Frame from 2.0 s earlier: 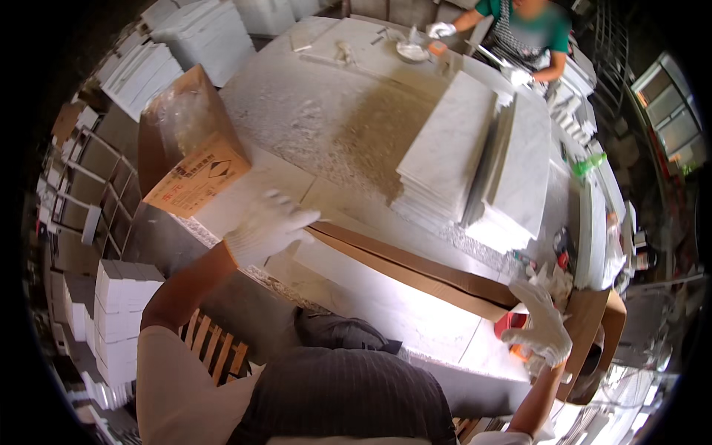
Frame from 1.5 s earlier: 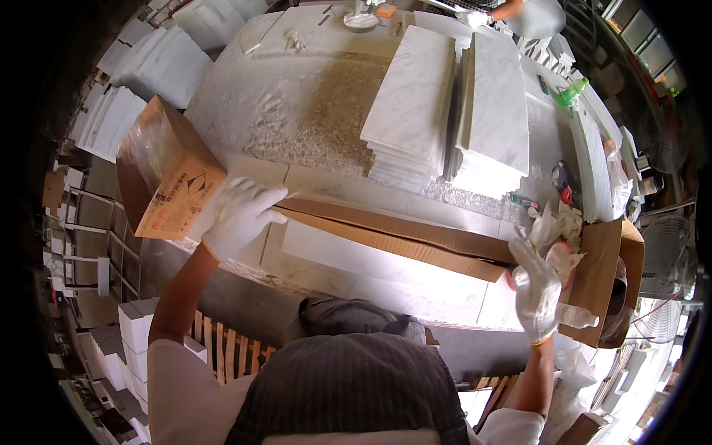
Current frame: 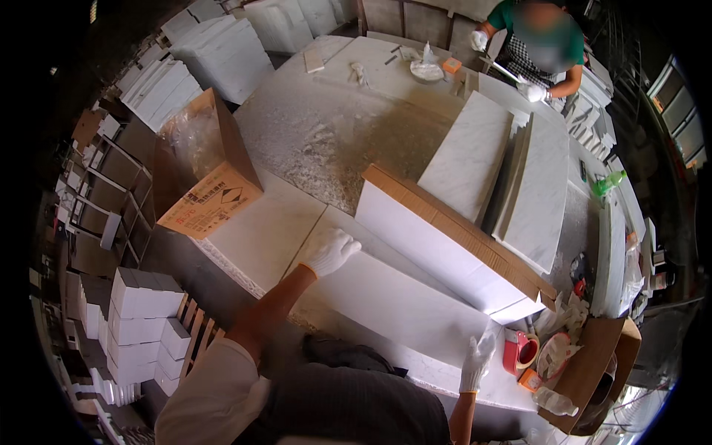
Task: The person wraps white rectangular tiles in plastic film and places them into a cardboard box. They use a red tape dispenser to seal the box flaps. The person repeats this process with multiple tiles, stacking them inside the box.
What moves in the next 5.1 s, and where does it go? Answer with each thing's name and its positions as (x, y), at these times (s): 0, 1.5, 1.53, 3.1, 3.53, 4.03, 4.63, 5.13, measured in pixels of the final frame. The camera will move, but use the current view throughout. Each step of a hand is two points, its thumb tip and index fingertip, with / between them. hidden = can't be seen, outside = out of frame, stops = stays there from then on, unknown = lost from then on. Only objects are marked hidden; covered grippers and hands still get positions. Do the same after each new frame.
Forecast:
bundle of white marble tiles: (389, 309) (367, 322) (366, 318) (383, 323) (392, 321) (398, 308) (397, 323) (402, 316)
left hand: (358, 248)/(345, 251) (305, 313)/(305, 316) (307, 312)/(306, 315) (334, 260)/(319, 280) (327, 248)/(323, 247) (334, 236)/(339, 239) (326, 255)/(332, 256) (320, 253)/(329, 240)
right hand: (472, 341)/(491, 334) (456, 292)/(450, 288) (453, 290)/(447, 286) (472, 358)/(454, 368) (491, 343)/(470, 353) (497, 345)/(498, 333) (504, 349)/(499, 333) (509, 343)/(502, 327)

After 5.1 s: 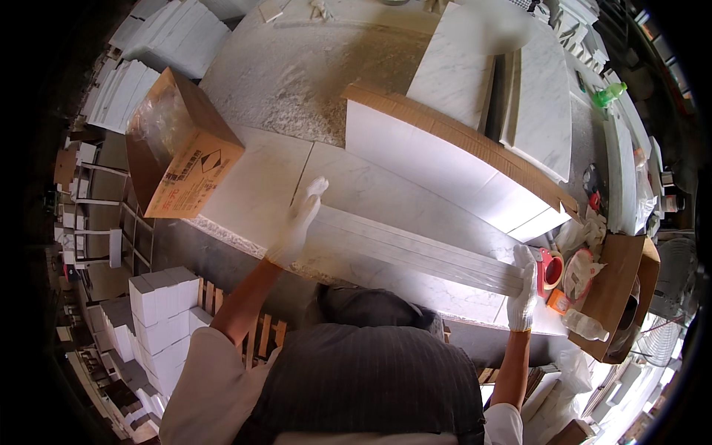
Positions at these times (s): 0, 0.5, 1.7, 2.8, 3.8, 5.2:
long white cardboard box: (456, 165) (456, 165) (475, 173) (416, 96) (393, 251) (413, 260)
left hand: (310, 200)/(319, 185) (300, 194)/(311, 185) (470, 159)/(489, 151) outside unknown
right hand: (533, 266)/(522, 249) (536, 269)/(524, 250) (584, 275)/(579, 259) (586, 228)/(608, 176) (558, 260)/(519, 265) (551, 301)/(545, 281)

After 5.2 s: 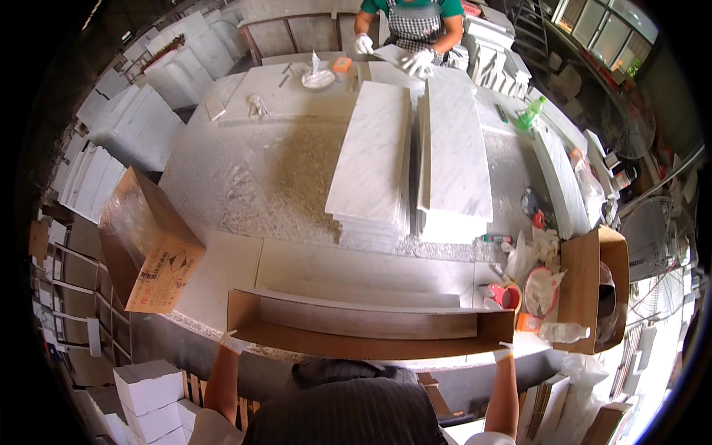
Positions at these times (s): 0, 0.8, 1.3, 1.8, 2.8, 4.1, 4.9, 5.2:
right hand: (507, 329)/(501, 313) (477, 324)/(476, 309) (468, 324)/(468, 302) (460, 315)/(463, 307) (370, 332)/(373, 294) (434, 340)/(447, 301) (450, 343)/(459, 303) (451, 345)/(463, 302)

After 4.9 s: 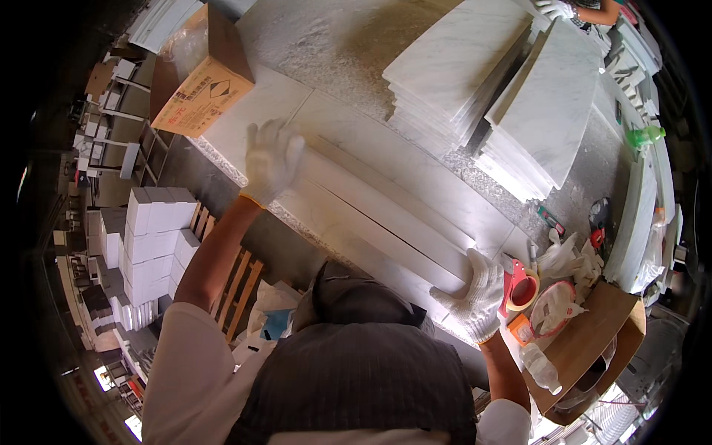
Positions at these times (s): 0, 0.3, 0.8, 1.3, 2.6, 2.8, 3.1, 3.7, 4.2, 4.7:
long white cardboard box: (373, 222) (366, 219) (382, 227) (367, 217) (279, 175) (279, 175) (279, 175) (330, 197) (334, 193) (315, 203)
red tape dispenser: (518, 289) (518, 289) (516, 284) (533, 267) (375, 229) (350, 217) (344, 205) stops
left hand: (303, 142)/(291, 124) (330, 208)/(337, 167) (317, 198)/(336, 165) (334, 211)/(339, 167) (322, 171)/(330, 184) (287, 150)/(295, 161) (248, 124)/(255, 132) (294, 154)/(293, 151) (288, 146)/(285, 134) (286, 177)/(286, 126)
right hand: (438, 289)/(473, 251) (438, 293)/(478, 254) (496, 297)/(518, 288) (523, 308)/(543, 254) (386, 263)/(386, 227) (366, 250)/(373, 219) (351, 229)/(366, 210) (349, 220)/(366, 206) (349, 212)/(363, 200) (350, 217)/(359, 202)

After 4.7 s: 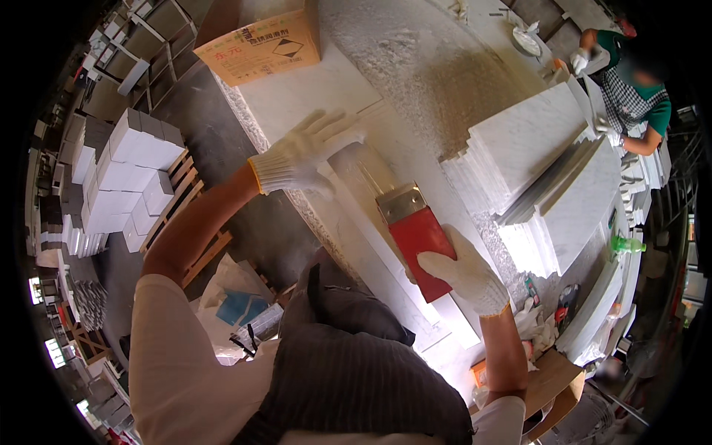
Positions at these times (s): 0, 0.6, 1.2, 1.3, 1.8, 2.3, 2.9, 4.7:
long white cardboard box: (380, 228) (405, 249) (424, 264) (424, 264) (424, 264) (423, 273) (395, 246) (383, 252)
red tape dispenser: (418, 240) (461, 312) (481, 359) (474, 353) (484, 343) (480, 354) stops
left hand: (335, 181)/(358, 130) (357, 206)/(393, 168) (472, 309)/(495, 309) (467, 346)/(483, 341) (464, 349)/(469, 335) (416, 185)/(417, 169) (351, 122)/(358, 144) (347, 168)/(346, 176)
right hand: (421, 257)/(420, 240) (469, 332)/(470, 313) (479, 369)/(484, 363) (471, 356)/(478, 351) (467, 345)/(479, 348) (485, 320)/(484, 298) (464, 311)/(464, 308) (452, 310)/(442, 304)

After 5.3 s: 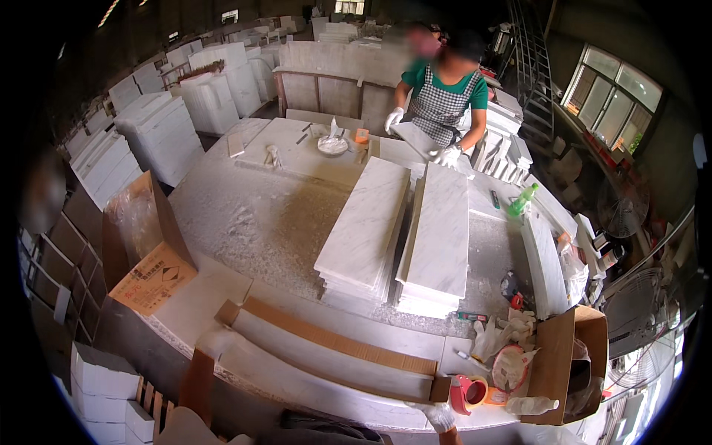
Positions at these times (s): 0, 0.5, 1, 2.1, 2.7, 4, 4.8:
long white cardboard box: (328, 362) (322, 375) (323, 377) (313, 373) (329, 381) (328, 381) (294, 370)
bundle of white marble tiles: (328, 360) (322, 373) (322, 375) hidden hidden hidden hidden
red tape dispenser: (467, 393) (467, 393) (467, 393) (467, 393) (467, 393) (467, 383) (355, 387)
left hand: (238, 332)/(238, 319) (223, 347)/(222, 329) (233, 361)/(235, 338) (298, 339)/(295, 332) (250, 316)/(245, 310) (293, 336)/(283, 343) (293, 339)/(291, 337)
right hand: (422, 384)/(425, 373) (418, 415)/(418, 396) (420, 388)/(419, 376) (307, 388)/(323, 355) (396, 413)/(413, 380) (457, 399)/(471, 384) (359, 410)/(348, 385)

